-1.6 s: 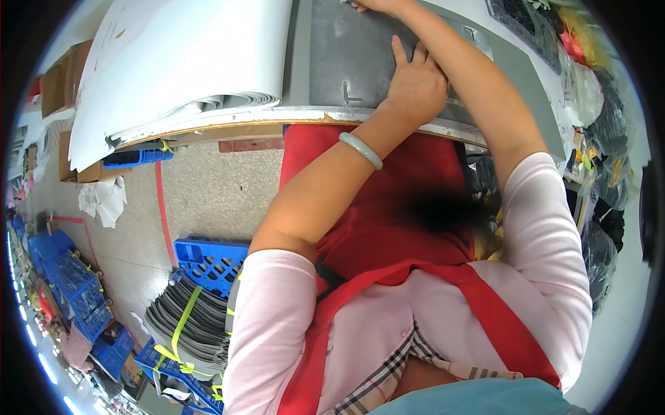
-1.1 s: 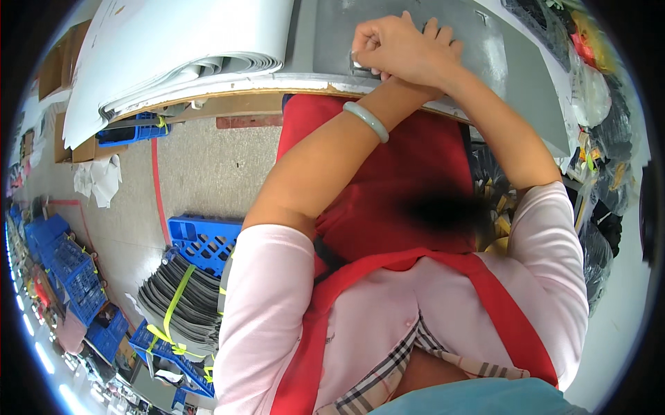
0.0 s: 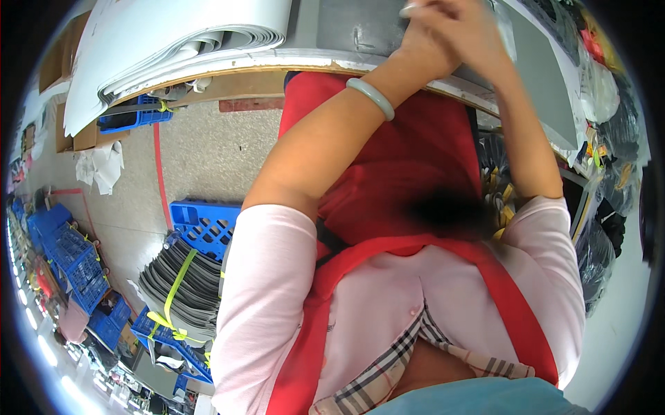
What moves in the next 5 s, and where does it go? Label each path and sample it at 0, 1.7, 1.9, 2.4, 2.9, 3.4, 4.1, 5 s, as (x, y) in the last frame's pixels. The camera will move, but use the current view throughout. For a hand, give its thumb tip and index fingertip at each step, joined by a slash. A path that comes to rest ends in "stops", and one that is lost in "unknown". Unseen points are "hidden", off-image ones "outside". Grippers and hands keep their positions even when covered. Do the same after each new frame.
gray slotted marking template: (379, 12) (467, 15) (458, 8) (463, 14) (471, 24) (459, 32) (432, 27) (426, 34)
small white chalk: (407, 11) hidden hidden (535, 72) (537, 80) (533, 78) hidden hidden
gray sheet with white backing: (535, 62) (386, 42) (351, 42) (343, 33) outside outside outside outside
left hand: (470, 42)/(471, 22) (509, 82)/(515, 79) (499, 62)/(502, 57) (479, 49)/(474, 44) unknown
right hand: (422, 17)/(423, 15) (548, 42)/(545, 35) (550, 56)/(549, 50) (540, 76)/(535, 69) (537, 81)/(531, 72) (534, 81)/(530, 77) (510, 39)/(510, 40) (501, 37)/(503, 41)

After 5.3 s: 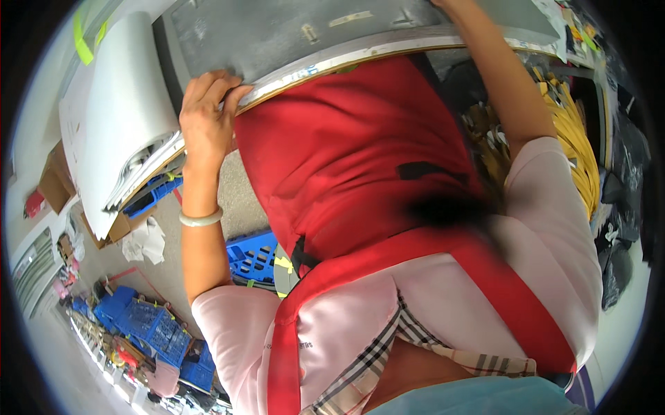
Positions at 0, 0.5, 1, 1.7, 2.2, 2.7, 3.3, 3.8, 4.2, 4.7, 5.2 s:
small white chalk: hidden hidden hidden (411, 8) (411, 15) outside outside outside outside outside outside
left hand: (244, 88)/(235, 81) (244, 88)/(234, 83) (329, 20)/(321, 17) (334, 0)/outside outside (333, 1)/outside (337, 6)/outside (338, 4)/outside (341, 3)/outside (349, 2)/outside (349, 1)/outside
right hand: outside outside outside (417, 10)/(418, 9) (415, 13)/(420, 13) outside outside outside outside outside outside

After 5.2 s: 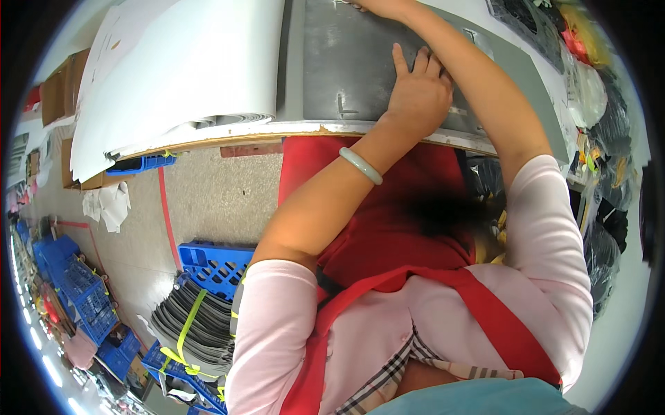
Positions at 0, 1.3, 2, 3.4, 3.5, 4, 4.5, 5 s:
gray slotted marking template: (387, 50) (387, 50) (387, 50) (452, 68) (457, 60) (489, 41) (462, 48) (408, 73)
small white chalk: (353, 4) (346, 92) (463, 48) (525, 64) (529, 66) (580, 107) (550, 93) hidden
gray sheet with white backing: (514, 73) (514, 73) (514, 73) (514, 73) (514, 73) (336, 53) (192, 53) (197, 46)
left hand: (448, 89)/(445, 66) (450, 87)/(448, 64) (450, 83)/(443, 67) (431, 113)/(445, 104) (467, 124)/(475, 119) outside (112, 118)/(113, 130) (312, 83)/(318, 67)
right hand: outside (362, 93)/(367, 92) (468, 54)/(470, 49) (515, 66)/(508, 51) (527, 68)/(520, 54) (576, 109)/(571, 94) (552, 95)/(542, 82) (493, 63)/(493, 66)

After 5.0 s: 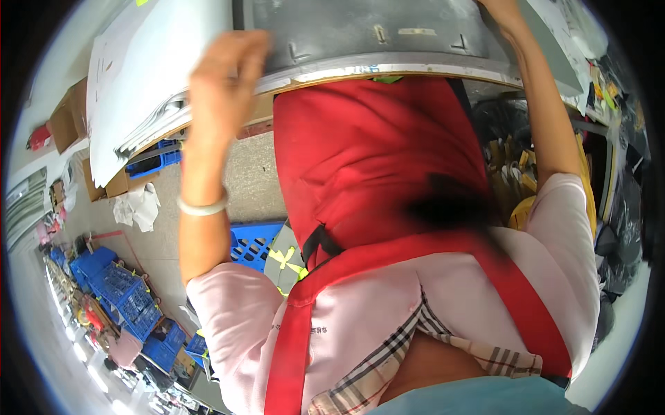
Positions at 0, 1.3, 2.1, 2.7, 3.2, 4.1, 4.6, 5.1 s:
small white chalk: hidden hidden hidden (452, 45) (465, 46) outside outside outside
left hand: (257, 46)/(258, 31) (305, 65)/(302, 53) (406, 12)/(400, 8) (397, 10)/outside (399, 11)/outside (401, 17)/outside (401, 16)/outside (410, 17)/outside
right hand: outside outside outside (457, 45)/(458, 42) (467, 44)/(471, 48) outside outside outside

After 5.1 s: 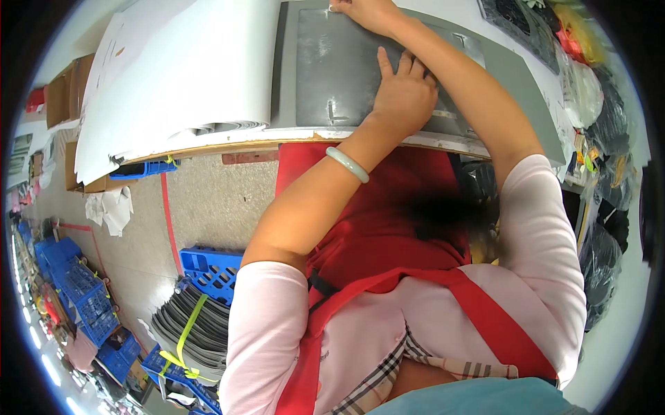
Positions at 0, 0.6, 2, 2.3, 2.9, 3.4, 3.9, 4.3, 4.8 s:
gray slotted marking template: (379, 64) (379, 64) (379, 64) (379, 64) (390, 60) (417, 64) (408, 60) (407, 54) (449, 45)
small white chalk: (332, 7) (337, 14) (333, 111) (403, 57) (467, 64) hidden hidden hidden hidden
gray sheet with white backing: (509, 78) (509, 78) (509, 78) (509, 78) (509, 78) (509, 78) (509, 78) (342, 110) (332, 57)
left hand: (433, 90)/(429, 69) (438, 89)/(430, 66) (435, 90)/(432, 68) (440, 79)/(438, 60) (433, 84)/(438, 74) (382, 119)/(384, 104) (443, 123)/(456, 118) (473, 91)/(472, 86) outside
right hand: (334, 7)/(337, 8) (336, 5)/(338, 10) (340, 102)/(348, 92) (413, 60)/(410, 55) (470, 65)/(467, 60) (497, 61)/(489, 50) (498, 58)/(492, 51) (515, 88)/(510, 80) (519, 101)/(511, 88)

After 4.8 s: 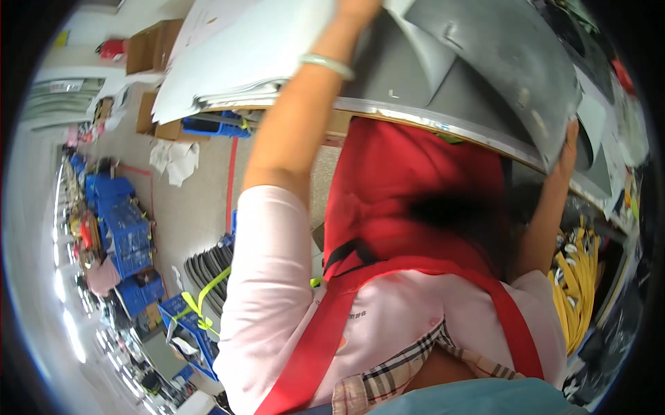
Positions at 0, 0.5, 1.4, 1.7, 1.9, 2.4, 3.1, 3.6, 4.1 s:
gray slotted marking template: (509, 57) (495, 67) (457, 89) (460, 90) (461, 92) (465, 83) (466, 83) (433, 75) (433, 75)
small white chalk: hidden (571, 112) hidden hidden hidden hidden hidden (533, 80) (518, 129)
gray sheet with white backing: (400, 52) (275, 48) (294, 36) stops
left hand: outside (197, 86)/(195, 96) (397, 105)/(393, 89) (400, 105)/(397, 90) (401, 105)/(400, 91) (398, 104)/(397, 90) (402, 104)/(400, 90) (483, 87)/(477, 83) (479, 85)/(481, 70)
right hand: (571, 119)/(566, 106) (569, 115)/(562, 106) (530, 74)/(532, 77) (532, 77)/(535, 81) (533, 77)/(536, 81) (528, 76)/(531, 79) (527, 73)/(530, 76) (533, 80)/(536, 85) (521, 132)/(522, 129)

